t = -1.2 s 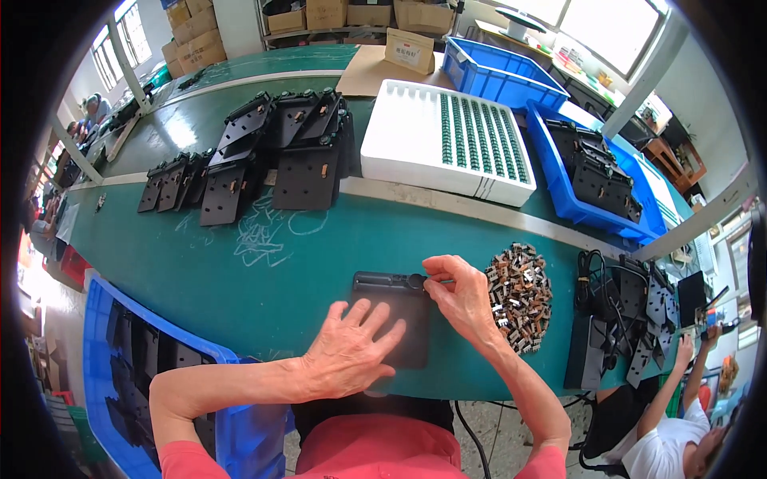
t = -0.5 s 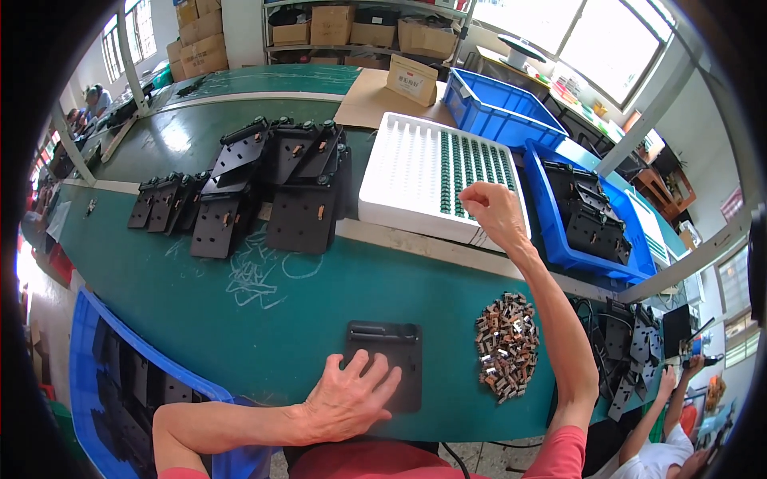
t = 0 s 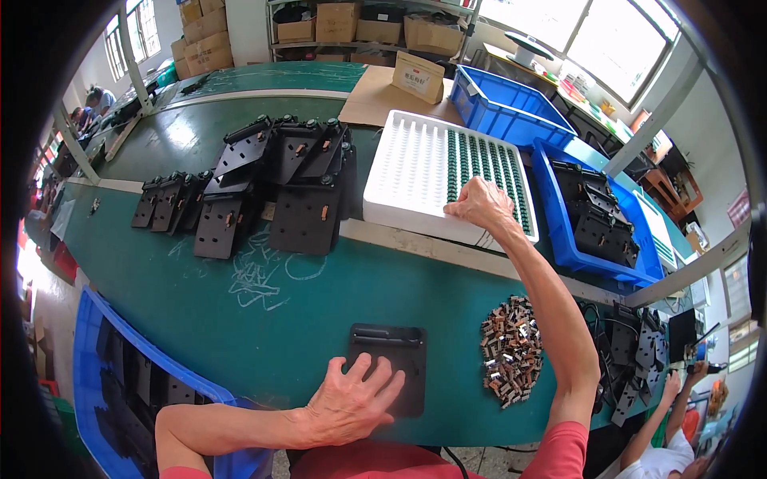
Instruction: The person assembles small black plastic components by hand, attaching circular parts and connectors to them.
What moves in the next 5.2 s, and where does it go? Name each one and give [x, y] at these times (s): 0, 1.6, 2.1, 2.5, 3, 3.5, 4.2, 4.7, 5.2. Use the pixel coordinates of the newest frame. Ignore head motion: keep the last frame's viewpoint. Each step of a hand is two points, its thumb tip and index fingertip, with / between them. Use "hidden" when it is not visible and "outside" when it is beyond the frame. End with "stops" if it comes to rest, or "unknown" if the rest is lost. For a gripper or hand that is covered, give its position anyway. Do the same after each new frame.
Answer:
round green and silver part: hidden [449, 214] [450, 213] [452, 210] [469, 205] [484, 210] [425, 334] [414, 330] [413, 328]
right hand: [448, 214]/[461, 209] [455, 219]/[458, 218] [455, 219]/[457, 218] [459, 206]/[459, 207] [470, 209]/[470, 211] [493, 211]/[487, 201] [426, 344]/[423, 318] [419, 338]/[414, 320] [416, 338]/[412, 319]

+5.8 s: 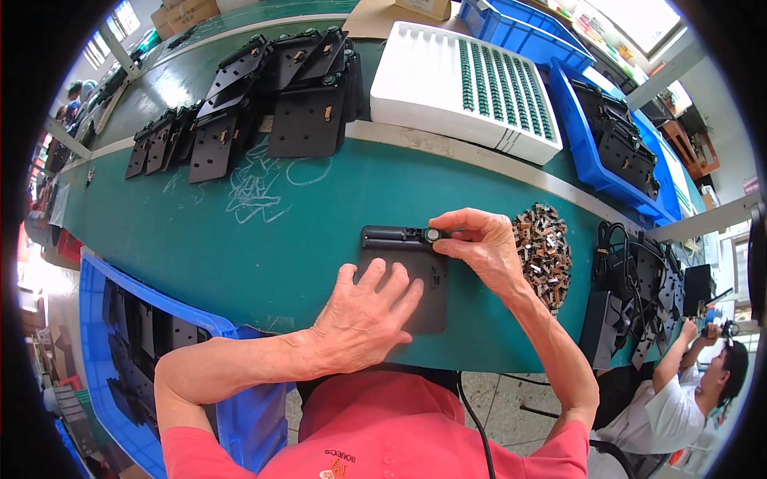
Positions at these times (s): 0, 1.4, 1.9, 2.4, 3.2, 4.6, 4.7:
small brown metal switch: hidden hidden hidden hidden [515, 273] [456, 295] [455, 294]
right hand: [437, 248]/[433, 225] [441, 240]/[431, 229] [441, 239]/[433, 230] [457, 234]/[450, 229] [521, 280]/[520, 268] [458, 280]/[445, 279] [458, 281]/[445, 279]

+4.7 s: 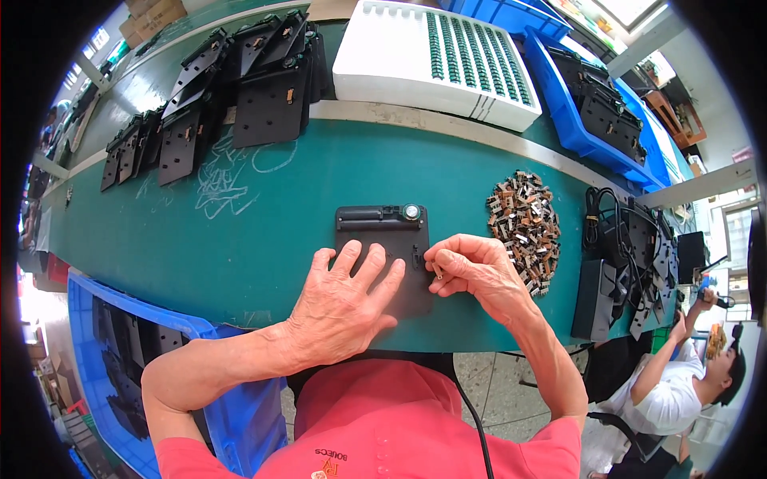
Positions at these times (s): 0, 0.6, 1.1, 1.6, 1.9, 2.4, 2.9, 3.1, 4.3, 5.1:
black plastic plate: [383, 261] [383, 261] [383, 261] [383, 261] [383, 261] [383, 261] [388, 266] [387, 267] [671, 127] [631, 148]
round green and silver part: [411, 212] [411, 212] [411, 212] [411, 212] [411, 212] [411, 212] [415, 217] [414, 215] [681, 119] [643, 150]
small brown metal switch: [437, 272] [433, 262] [425, 260] [426, 260] [424, 261] [423, 259] [421, 261] [418, 260] [682, 138] hidden
left hand: [385, 325]/[397, 269] [389, 326]/[397, 268] [392, 326]/[396, 268] [394, 326]/[397, 269] [394, 327]/[394, 271] [387, 328]/[388, 271] [371, 329]/[375, 283] [370, 325]/[378, 279] [377, 336]/[381, 284] [374, 337]/[381, 286]
right hand: [438, 257]/[426, 257] [435, 277]/[429, 256] [426, 273]/[428, 253] [425, 272]/[427, 253] [426, 273]/[425, 253] [433, 273]/[429, 255] [441, 293]/[443, 278] [441, 292]/[439, 275] [683, 154]/[679, 153] [641, 161]/[642, 157]

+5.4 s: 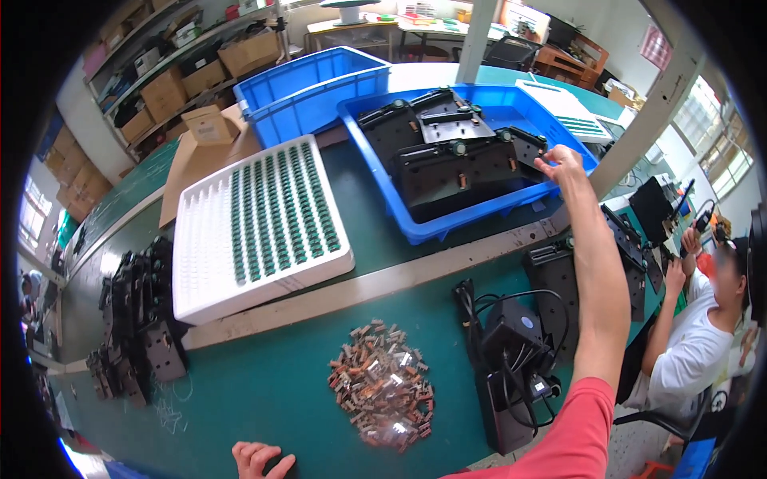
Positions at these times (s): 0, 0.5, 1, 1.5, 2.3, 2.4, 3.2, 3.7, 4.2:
black plastic plate: hidden hidden outside outside outside [130, 476] [269, 453] [261, 444] [283, 435]
left hand: outside/[291, 457] outside/[294, 458] outside outside unknown
right hand: [543, 152]/[548, 147] [374, 356]/[355, 308] [320, 462]/[315, 445] [329, 431]/[325, 422] [323, 436]/[318, 429] [321, 437]/[316, 427] [312, 440]/[306, 403] [301, 446]/[295, 436] [307, 425]/[321, 412]

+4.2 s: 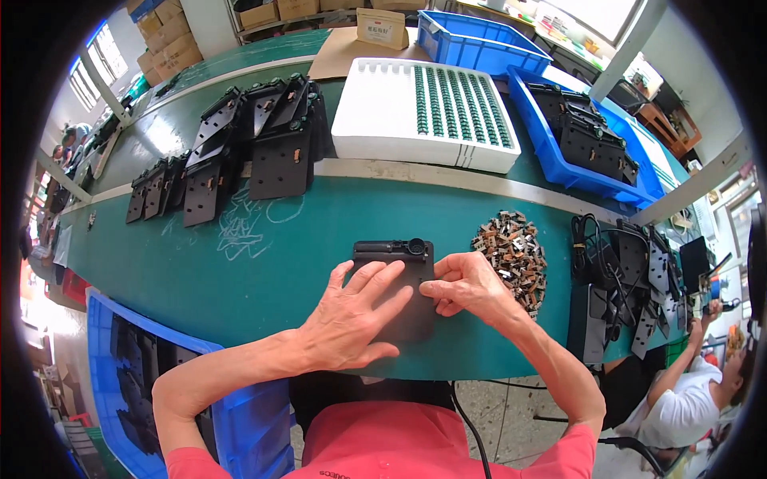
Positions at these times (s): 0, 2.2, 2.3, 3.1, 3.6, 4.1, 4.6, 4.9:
round green and silver part: [423, 131] [424, 132] [423, 130] [430, 218] [423, 255] [423, 262] [426, 255] [423, 255]
right hand: [424, 285]/[430, 283] [431, 133]/[434, 130] [430, 131]/[432, 126] [438, 214]/[437, 214] [432, 253]/[428, 246] [432, 265]/[426, 251] stops

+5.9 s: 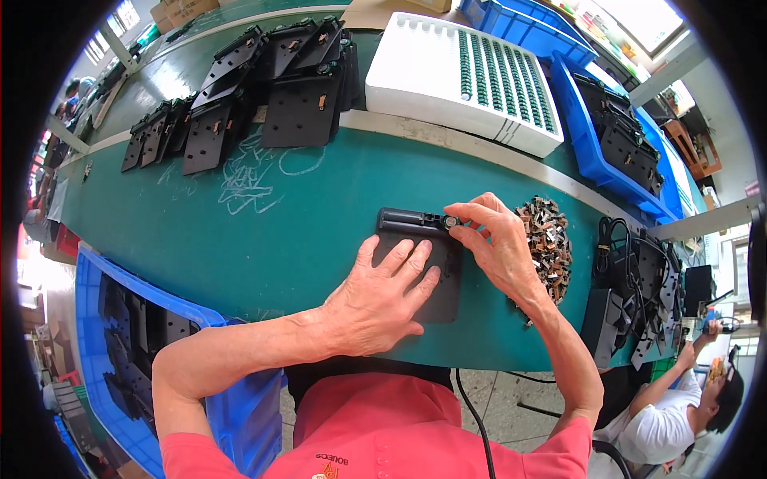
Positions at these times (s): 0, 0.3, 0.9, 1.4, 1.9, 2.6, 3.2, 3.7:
small brown metal switch: hidden hidden hidden hidden hidden hidden [485, 278] [455, 279]
right hand: [456, 232]/[452, 211] [455, 229]/[452, 214] [456, 231]/[451, 215] [462, 225]/[455, 217] [521, 231]/[517, 218] [509, 274]/[511, 270] [490, 267]/[490, 263] [488, 266]/[477, 258]

